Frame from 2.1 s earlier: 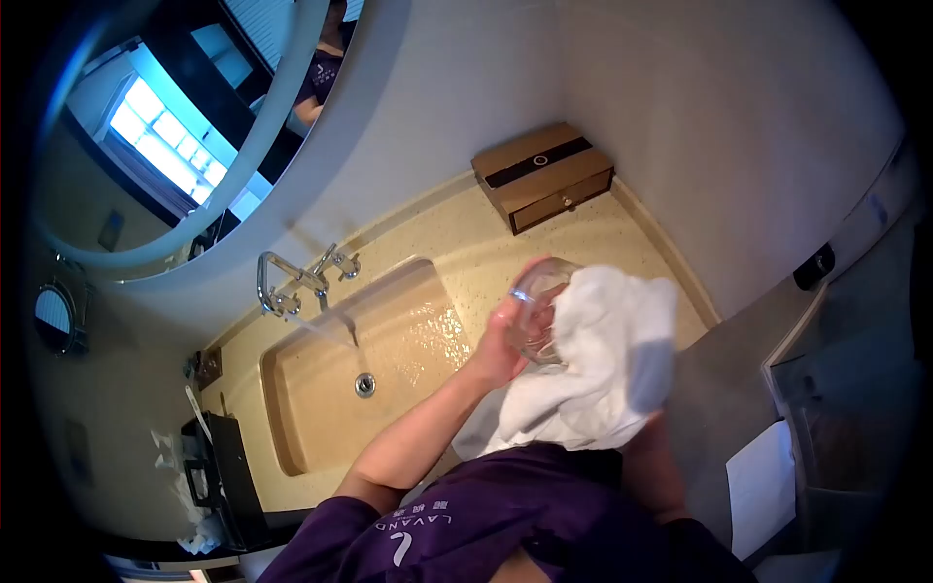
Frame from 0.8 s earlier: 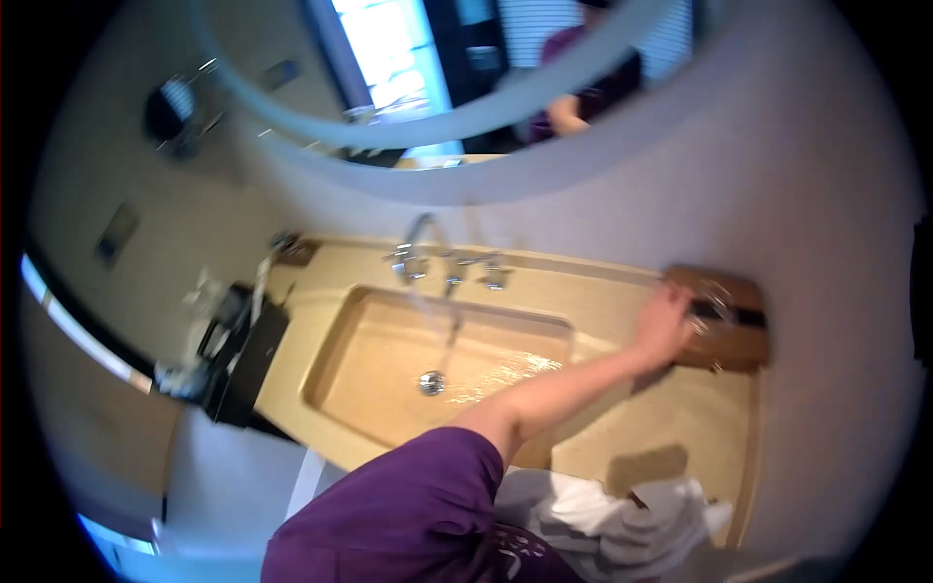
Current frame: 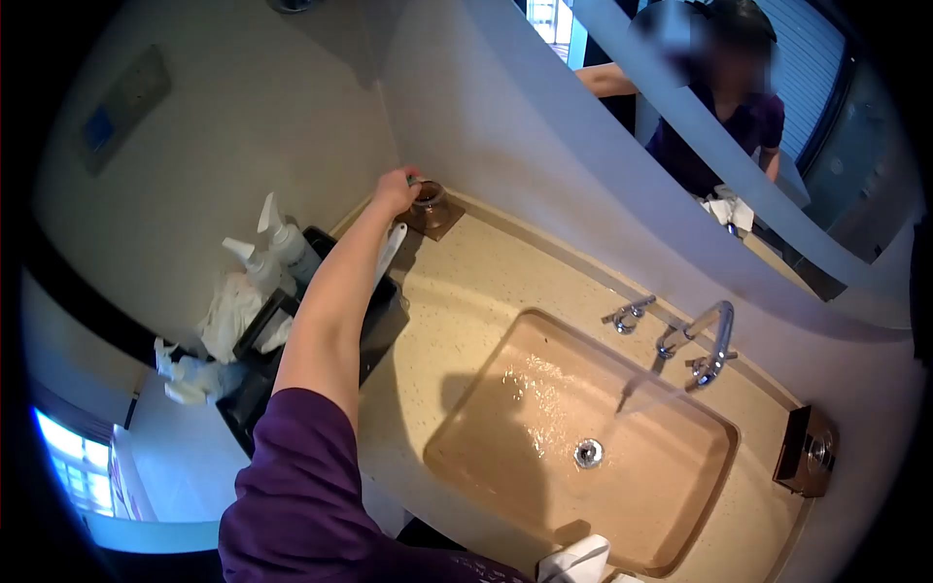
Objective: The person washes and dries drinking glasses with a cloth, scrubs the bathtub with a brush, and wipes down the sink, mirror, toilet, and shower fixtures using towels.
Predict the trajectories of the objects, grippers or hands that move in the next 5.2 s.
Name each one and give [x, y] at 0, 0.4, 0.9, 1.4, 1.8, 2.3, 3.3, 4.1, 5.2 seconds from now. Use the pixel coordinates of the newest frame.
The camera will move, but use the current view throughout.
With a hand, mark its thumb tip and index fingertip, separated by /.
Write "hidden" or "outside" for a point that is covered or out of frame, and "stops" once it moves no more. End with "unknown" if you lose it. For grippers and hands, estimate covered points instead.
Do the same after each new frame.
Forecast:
white towel: [577, 561] [567, 553] [554, 542] [542, 566] [529, 578] outside [586, 579] outside outside
drinking glass with purple base: [429, 203] [436, 177] [457, 111] hidden hidden hidden [623, 407] [626, 405] [620, 418]

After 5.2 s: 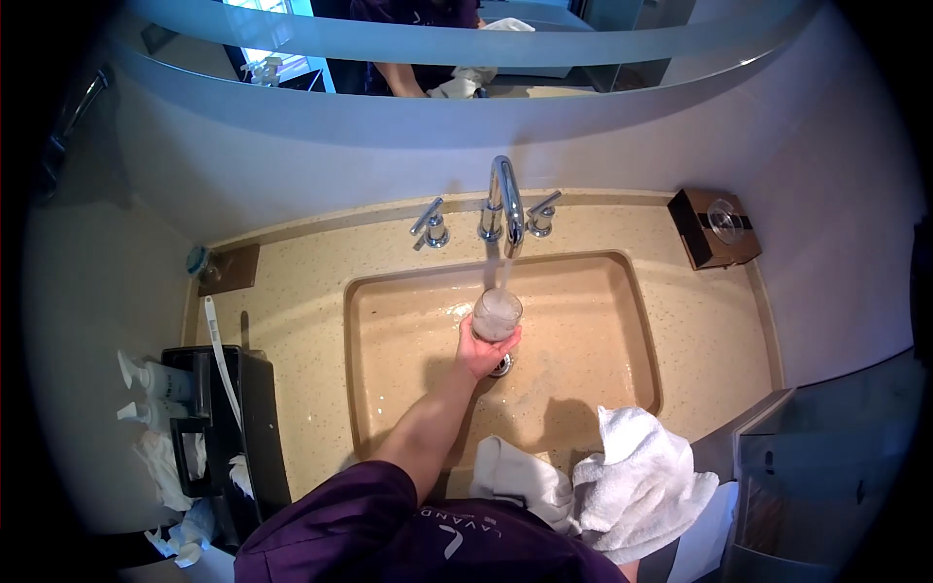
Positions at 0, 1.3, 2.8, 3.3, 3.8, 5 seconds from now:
white towel: [627, 485] [613, 472] [605, 493] [707, 545] [550, 535] [408, 527]
drinking glass with purple base: [497, 315] [507, 297] [559, 450] hidden hidden [393, 493]
left hand: [472, 315]/[502, 313] [483, 299]/[507, 299] [548, 482]/[575, 424] [572, 528]/[583, 499] [532, 535]/[521, 485] [390, 551]/[370, 498]
right hand: [666, 456]/[633, 459] [666, 453]/[631, 434] [570, 438]/[565, 412] [750, 500]/[769, 456] [525, 533]/[537, 491] [412, 516]/[396, 491]

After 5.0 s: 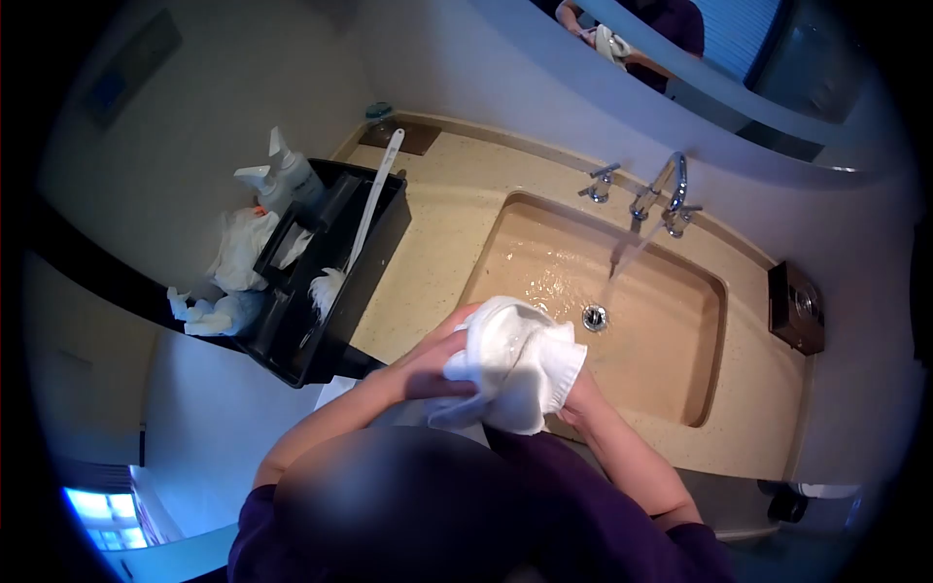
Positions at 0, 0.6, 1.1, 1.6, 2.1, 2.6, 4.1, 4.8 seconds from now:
white towel: [513, 367] [468, 354] [488, 283] [478, 294] [489, 280] [491, 294] [525, 372] [541, 283]
drinking glass with purple base: [507, 338] [473, 302] [426, 195] [396, 113] [408, 121] stops
drinking glass with blue base: [380, 118] [380, 118] [380, 118] [383, 118] [385, 118] [378, 117] hidden [531, 249]
left hand: [476, 388]/[494, 325] [463, 290]/[462, 279] [413, 215]/[420, 155] [403, 115]/[396, 94] [398, 114]/[396, 101] [380, 123]/[379, 95] unknown
right hand: [532, 350]/[521, 330] [469, 350]/[464, 324] [507, 241]/[498, 236] [481, 268]/[477, 277] [482, 262]/[480, 270] [489, 276]/[487, 283] [552, 292]/[560, 275] [559, 254]/[578, 237]

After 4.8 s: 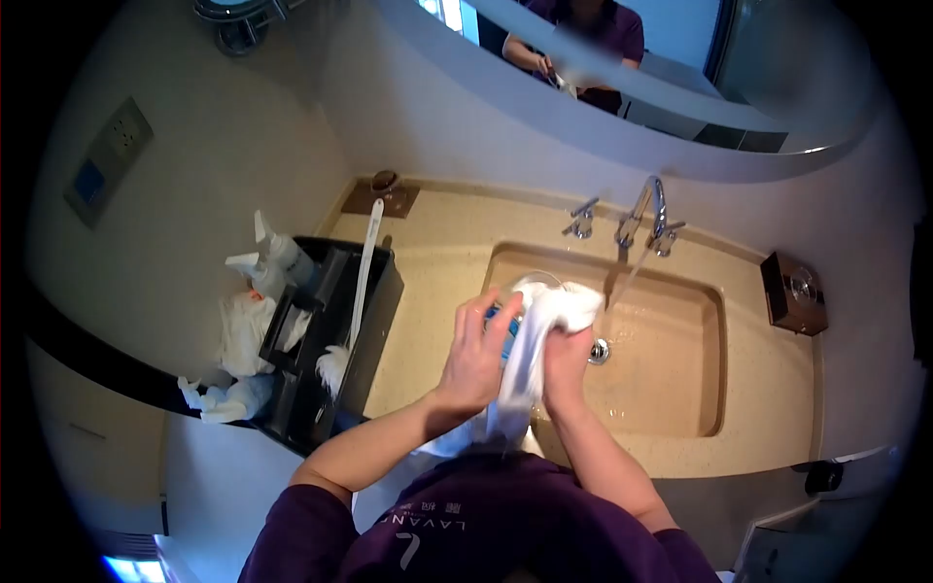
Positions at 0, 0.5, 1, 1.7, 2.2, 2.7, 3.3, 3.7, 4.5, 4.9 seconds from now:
white towel: [536, 343] [562, 360] [523, 383] [510, 364] [474, 422] [466, 395] [501, 401] [511, 419] [518, 393] [521, 378]
drinking glass with blue base: [522, 313] [503, 313] [520, 358] [493, 354] [457, 401] [444, 377] [501, 302] hidden [318, 79] [349, 176]
left hand: [518, 352]/[519, 296] [497, 339]/[491, 284] [515, 365]/[499, 313] [486, 399]/[490, 353] [454, 372]/[468, 358] [449, 354]/[435, 315] [492, 308]/[477, 202] unknown
right hand: [550, 313]/[565, 292] [561, 324]/[554, 307] [527, 337]/[522, 321] [518, 345]/[509, 328] [484, 388]/[481, 360] [467, 355]/[466, 329] [505, 352]/[490, 344] [494, 390]/[504, 384] [507, 385]/[514, 381] [509, 372]/[514, 367]

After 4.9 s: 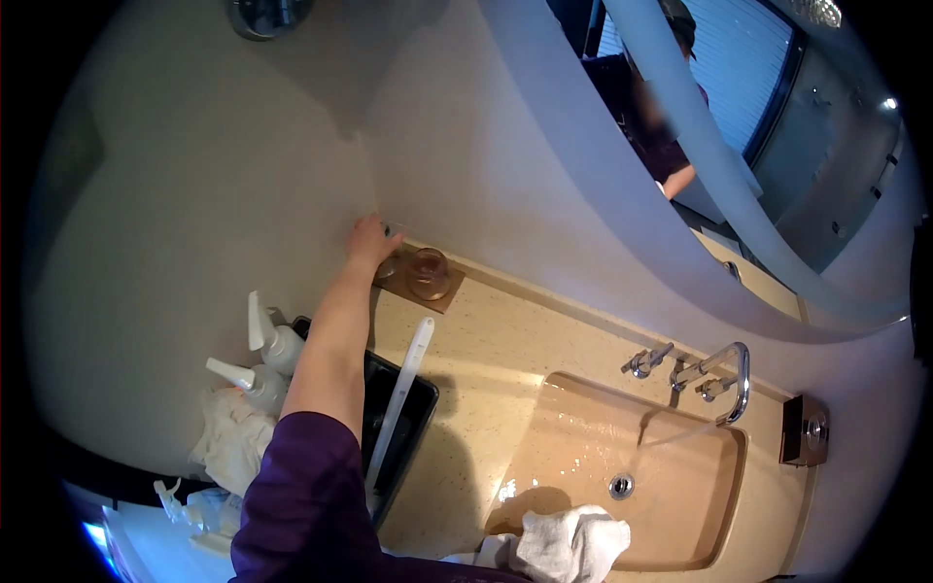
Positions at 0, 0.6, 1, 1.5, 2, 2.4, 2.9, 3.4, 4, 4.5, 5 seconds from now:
white towel: [566, 545] [568, 548] outside [738, 573] outside outside outside hidden hidden hidden hidden
drinking glass with blue base: [385, 252] [399, 260] [408, 266] [408, 266] [408, 266] [408, 266] hidden hidden hidden hidden hidden
left hand: [400, 236]/[377, 220] [524, 192]/[509, 183] [658, 347]/[642, 360] [683, 573]/[679, 566] outside outside outside unknown
right hand: [552, 535]/[561, 535] [566, 544]/[573, 552] outside outside/[705, 580] outside outside unknown

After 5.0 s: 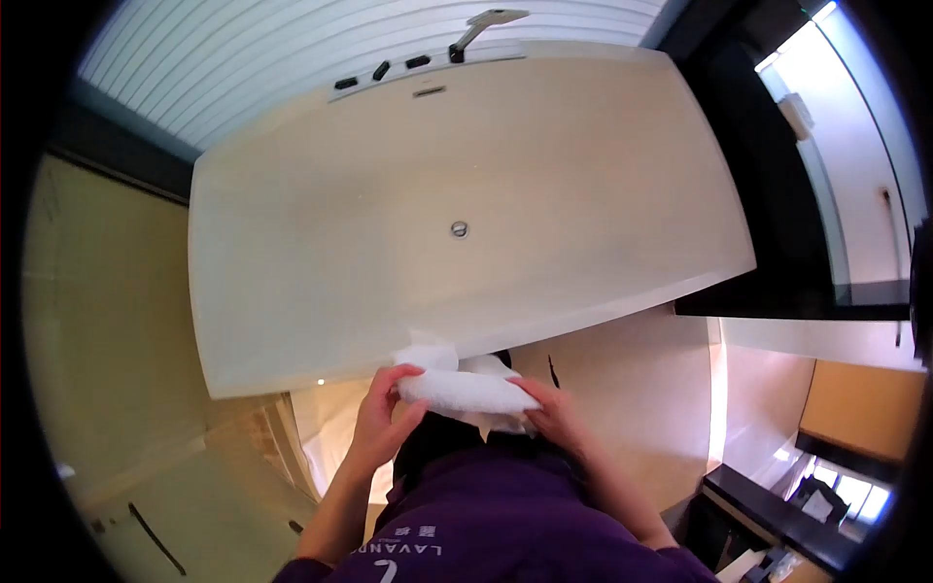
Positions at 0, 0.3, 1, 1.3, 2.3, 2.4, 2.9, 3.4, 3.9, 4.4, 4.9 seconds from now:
white towel: [464, 391] [504, 376] [338, 379] [335, 386] [334, 376] [335, 376] [335, 372] [343, 385] [499, 414] [654, 483] [702, 500]
left hand: [429, 411]/[418, 372] [485, 407]/[499, 358] [321, 369]/[304, 386] [314, 374]/[297, 392] [315, 368]/[299, 385] [315, 370]/[300, 385] [314, 362]/[300, 375] [314, 367]/[309, 389] [516, 408]/[503, 393] [650, 492]/[652, 473] [702, 504]/[702, 491]
right hand: [520, 407]/[508, 384] [515, 389]/[501, 372] [372, 135]/[372, 128] [345, 90]/[345, 70] [344, 86]/[351, 82] [338, 87]/[349, 83] [345, 96]/[353, 91] [517, 317]/[511, 314] [579, 561]/[575, 557] outside outside

